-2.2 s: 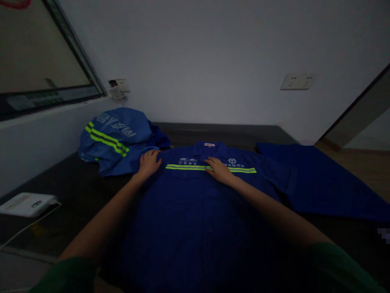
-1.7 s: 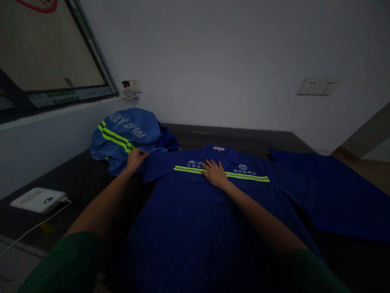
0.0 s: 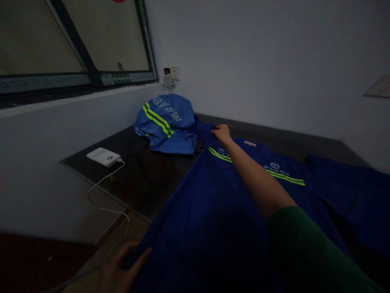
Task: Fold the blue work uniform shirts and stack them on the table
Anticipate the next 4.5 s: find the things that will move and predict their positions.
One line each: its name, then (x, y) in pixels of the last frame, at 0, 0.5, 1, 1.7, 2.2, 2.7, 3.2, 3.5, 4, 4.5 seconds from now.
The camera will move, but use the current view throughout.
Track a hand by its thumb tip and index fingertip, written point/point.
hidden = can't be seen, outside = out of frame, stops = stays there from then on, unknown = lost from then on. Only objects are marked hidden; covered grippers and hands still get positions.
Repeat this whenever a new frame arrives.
dark blue work shirt with reflective stripes: (235, 208) (252, 216) (249, 216) (250, 215) (252, 220) (255, 220) (262, 217) (250, 208) (248, 200) (248, 201)
left hand: (150, 248)/(145, 248) outside outside (186, 280)/(189, 268) (192, 272)/(190, 261) (203, 279)/(199, 267) unknown
right hand: (213, 131)/(213, 131) (247, 154)/(248, 153) (252, 157)/(251, 153) (257, 162)/(260, 151) (219, 171)/(220, 161) (219, 174)/(220, 162) (223, 179)/(222, 167) (256, 160)/(255, 156) (258, 166)/(255, 157) (269, 168)/(268, 166)

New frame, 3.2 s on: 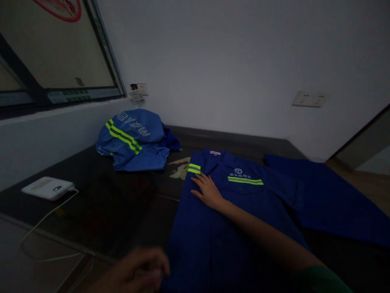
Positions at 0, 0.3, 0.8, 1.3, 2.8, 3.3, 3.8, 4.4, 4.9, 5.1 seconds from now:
dark blue work shirt with reflective stripes: (229, 221) (222, 214) (220, 207) (220, 207) (222, 217) (222, 217) (221, 216) (221, 214) stops
right hand: (192, 190)/(191, 178) (220, 167)/(220, 163) (223, 172)/(221, 164) (234, 172)/(233, 170) (221, 193)/(220, 175) (224, 195)/(221, 185) (213, 188)/(212, 187) (218, 196)/(217, 194) (230, 179)/(227, 178) (235, 174)/(234, 171)

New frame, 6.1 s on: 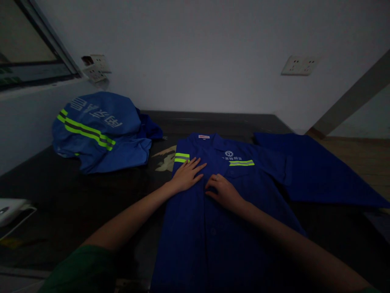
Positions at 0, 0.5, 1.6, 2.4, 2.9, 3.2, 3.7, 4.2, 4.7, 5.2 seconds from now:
left hand: (203, 175)/(207, 164) (201, 163)/(202, 156) (200, 157)/(205, 154) (203, 175)/(202, 177) (203, 175)/(202, 177) (203, 175)/(202, 177) (205, 191)/(208, 187) (206, 191)/(208, 190) (208, 187)/(208, 188) (206, 185)/(209, 184)
right hand: (208, 192)/(206, 190) (207, 179)/(205, 178) (211, 186)/(208, 182) (206, 187)/(207, 187) (206, 189)/(208, 188) (207, 189)/(209, 191) (221, 157)/(221, 157) (218, 158)/(223, 158) (220, 158)/(222, 159) (219, 160)/(219, 158)

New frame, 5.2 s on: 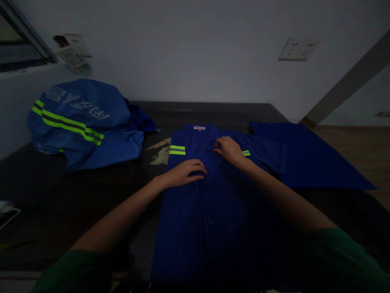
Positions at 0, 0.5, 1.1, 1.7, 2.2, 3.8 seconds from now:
left hand: (203, 178)/(206, 176) (197, 172)/(197, 171) (202, 167)/(200, 170) (192, 154)/(197, 151) (185, 140)/(182, 133) (198, 167)/(200, 156)
right hand: (215, 151)/(215, 149) (203, 185)/(204, 183) (204, 184)/(203, 187) (200, 171)/(202, 170) (199, 171)/(200, 170) (221, 197)/(214, 188)

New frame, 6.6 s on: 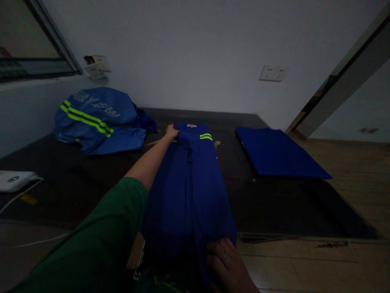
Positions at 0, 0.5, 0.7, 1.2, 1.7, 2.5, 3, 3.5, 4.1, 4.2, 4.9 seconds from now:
dark blue work shirt with reflective stripes: (190, 186) (190, 184) (189, 184) (187, 180) (186, 182) (187, 180) stops
left hand: (181, 131)/(179, 126) (177, 128)/(178, 124) (174, 133)/(175, 129) (184, 179)/(179, 190) (193, 252)/(192, 262) (173, 220)/(181, 222) (191, 222)/(206, 209) (172, 151)/(182, 145) (175, 152)/(181, 151) (174, 154)/(180, 153) (184, 157)/(189, 154)
right hand: (210, 268)/(205, 263) (208, 275)/(205, 268) (197, 280)/(198, 266) (231, 242)/(228, 249) (217, 242)/(216, 247) unknown

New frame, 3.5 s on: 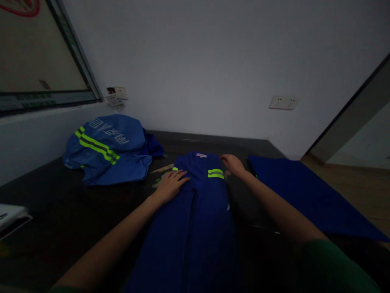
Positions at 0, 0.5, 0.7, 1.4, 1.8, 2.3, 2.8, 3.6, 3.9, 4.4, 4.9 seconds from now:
left hand: (178, 185)/(190, 178) (181, 187)/(188, 185) (179, 189)/(187, 187) (191, 194)/(197, 191) (189, 189)/(193, 189) (193, 201)/(193, 201) (194, 219)/(198, 208) (204, 289)/(218, 253) (209, 269)/(220, 240) outside outside
right hand: (223, 161)/(219, 160) (214, 156)/(214, 156) (213, 156)/(214, 156) (201, 194)/(198, 197) (204, 191)/(200, 193) (199, 193)/(195, 192) (197, 192)/(197, 190) (186, 200)/(186, 185) (188, 194)/(187, 180) (209, 240)/(199, 217) outside

